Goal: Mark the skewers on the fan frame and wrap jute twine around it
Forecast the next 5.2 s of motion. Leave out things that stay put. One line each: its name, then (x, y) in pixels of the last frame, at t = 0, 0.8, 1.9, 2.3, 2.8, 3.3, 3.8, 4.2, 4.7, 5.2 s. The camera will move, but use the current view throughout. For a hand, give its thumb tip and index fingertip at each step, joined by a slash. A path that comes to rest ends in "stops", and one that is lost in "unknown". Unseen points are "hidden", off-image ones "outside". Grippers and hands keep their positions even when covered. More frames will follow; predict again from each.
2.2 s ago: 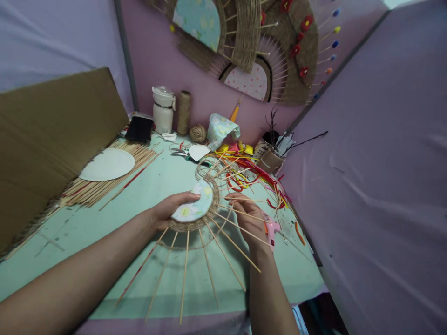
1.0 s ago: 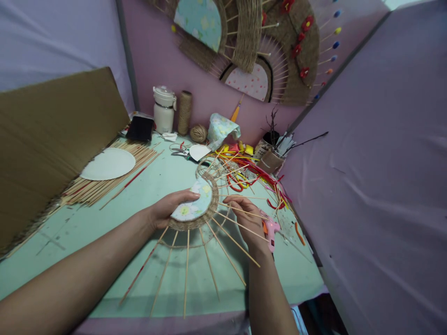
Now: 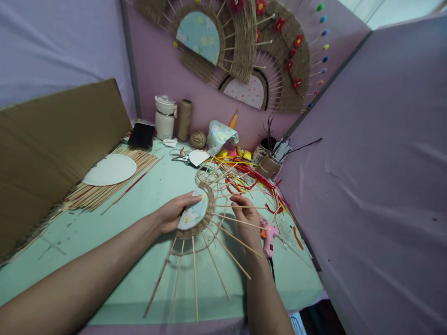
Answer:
semicircular fan frame with skewers: (203, 219) (197, 218) (196, 216) (193, 217) (190, 212) stops
pink hot glue gun: (270, 233) (265, 225) (284, 216) (263, 216) (232, 203) stops
loose length of jute twine: (216, 185) (208, 177) stops
left hand: (203, 200)/(206, 196) (200, 196)/(201, 196) (196, 191)/(201, 196) (196, 190)/(201, 198) (192, 185)/(196, 192) stops
right hand: (233, 203)/(232, 199) (259, 222)/(260, 221) (275, 228)/(275, 227) (252, 223)/(252, 219) (236, 202)/(223, 204) (231, 204)/(220, 207) stops

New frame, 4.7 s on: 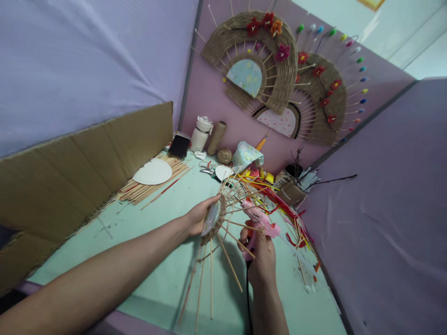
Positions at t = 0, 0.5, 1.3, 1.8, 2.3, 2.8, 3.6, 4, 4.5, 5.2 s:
semicircular fan frame with skewers: (216, 223) (216, 223) (222, 233) (220, 231) (217, 234) (213, 229) (213, 231) (214, 233) (216, 244) (218, 226)
pink hot glue gun: (260, 222) (259, 223) (307, 276) (303, 277) (308, 279) stops
loose length of jute twine: (232, 193) (232, 193) (232, 193) (232, 193) (235, 195) (239, 196) (238, 196) (238, 197) (234, 198) (240, 199)
left hand: (220, 197)/(224, 205) (220, 198)/(224, 206) (227, 206)/(228, 212) (231, 209)/(227, 210) (231, 213)/(229, 211) (225, 209)/(221, 208) (224, 210)/(223, 210) (226, 214)/(224, 213) (231, 226)/(231, 222) (225, 204)/(223, 204)
right hand: (260, 223)/(245, 225) (260, 223)/(245, 226) (301, 270)/(297, 280) (292, 254)/(291, 255) (243, 210)/(240, 208) (259, 208)/(265, 194) (269, 209)/(280, 192) (266, 208)/(272, 194) (234, 213)/(232, 205) (249, 212)/(248, 214)

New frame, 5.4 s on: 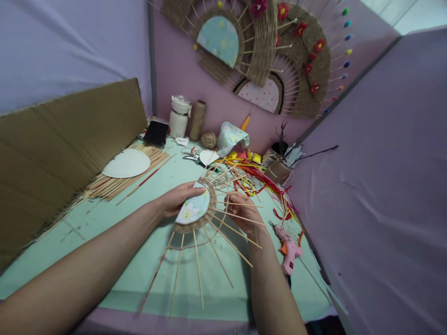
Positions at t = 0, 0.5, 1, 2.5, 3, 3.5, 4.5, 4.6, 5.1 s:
right hand: (230, 196)/(230, 199) (226, 198)/(228, 201) (228, 194)/(227, 193) (225, 196)/(226, 195) (225, 196)/(225, 193) (225, 196)/(225, 192) (221, 199)/(219, 191) (225, 202)/(223, 194) (287, 247)/(293, 263)

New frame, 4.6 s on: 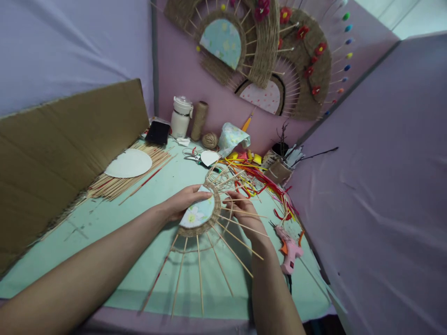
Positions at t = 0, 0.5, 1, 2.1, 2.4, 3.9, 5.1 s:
semicircular fan frame with skewers: (205, 219) (204, 215) (204, 215) (205, 234) (205, 234) (206, 230) (209, 231)
pink hot glue gun: (291, 248) (292, 247) (287, 231) (263, 235) (260, 235) (284, 235) (278, 236)
left hand: (214, 195)/(213, 195) (212, 194)/(211, 194) (212, 194)/(211, 194) (220, 215)/(224, 212) (220, 216)/(225, 213) (220, 209)/(220, 207) (225, 210)/(226, 193)
right hand: (227, 202)/(225, 194) (288, 247)/(294, 262) (282, 245)/(283, 244) (255, 241)/(249, 230) (252, 238)/(246, 223) (275, 235)/(269, 240) (230, 212)/(226, 207)

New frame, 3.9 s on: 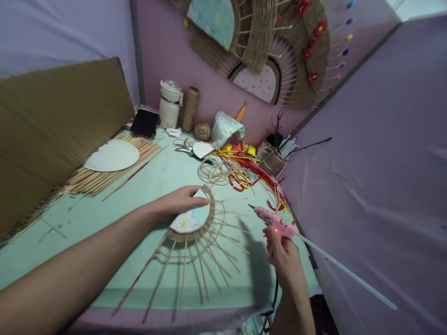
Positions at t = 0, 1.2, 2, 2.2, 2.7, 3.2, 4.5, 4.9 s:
left hand: (211, 203)/(212, 200) (217, 204)/(218, 186) (216, 204)/(219, 192) (215, 203)/(219, 191) (217, 205)/(221, 194) (218, 204)/(221, 197) (213, 207)/(212, 202) (205, 208)/(208, 202)
right hand: (268, 227)/(262, 231) (222, 205)/(218, 200) (230, 200)/(225, 199) (231, 200)/(227, 198) (239, 196)/(238, 189) (243, 194)/(245, 188) (238, 194)/(236, 189) (233, 197)/(231, 191)

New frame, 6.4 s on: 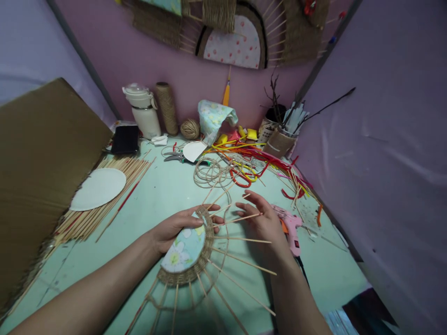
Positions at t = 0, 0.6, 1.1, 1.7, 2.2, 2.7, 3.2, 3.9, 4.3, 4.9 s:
semicircular fan frame with skewers: (193, 257) (190, 250) (193, 244) (190, 243) stops
pink hot glue gun: (291, 224) (287, 224) (289, 222) (304, 215) (261, 211) (254, 216) (252, 216) (253, 216) (251, 215) (286, 219)
left hand: (203, 223)/(217, 207) (202, 216)/(207, 211) (200, 212)/(207, 207) (198, 209)/(205, 209) (196, 209)/(205, 206) stops
right hand: (244, 204)/(245, 193) (290, 224)/(291, 225) (280, 231)/(290, 240) (295, 227)/(283, 221) (248, 217)/(244, 224) (241, 217)/(235, 232) (238, 218)/(233, 231) (240, 218)/(233, 234) (239, 219)/(234, 237) (276, 217)/(274, 229)

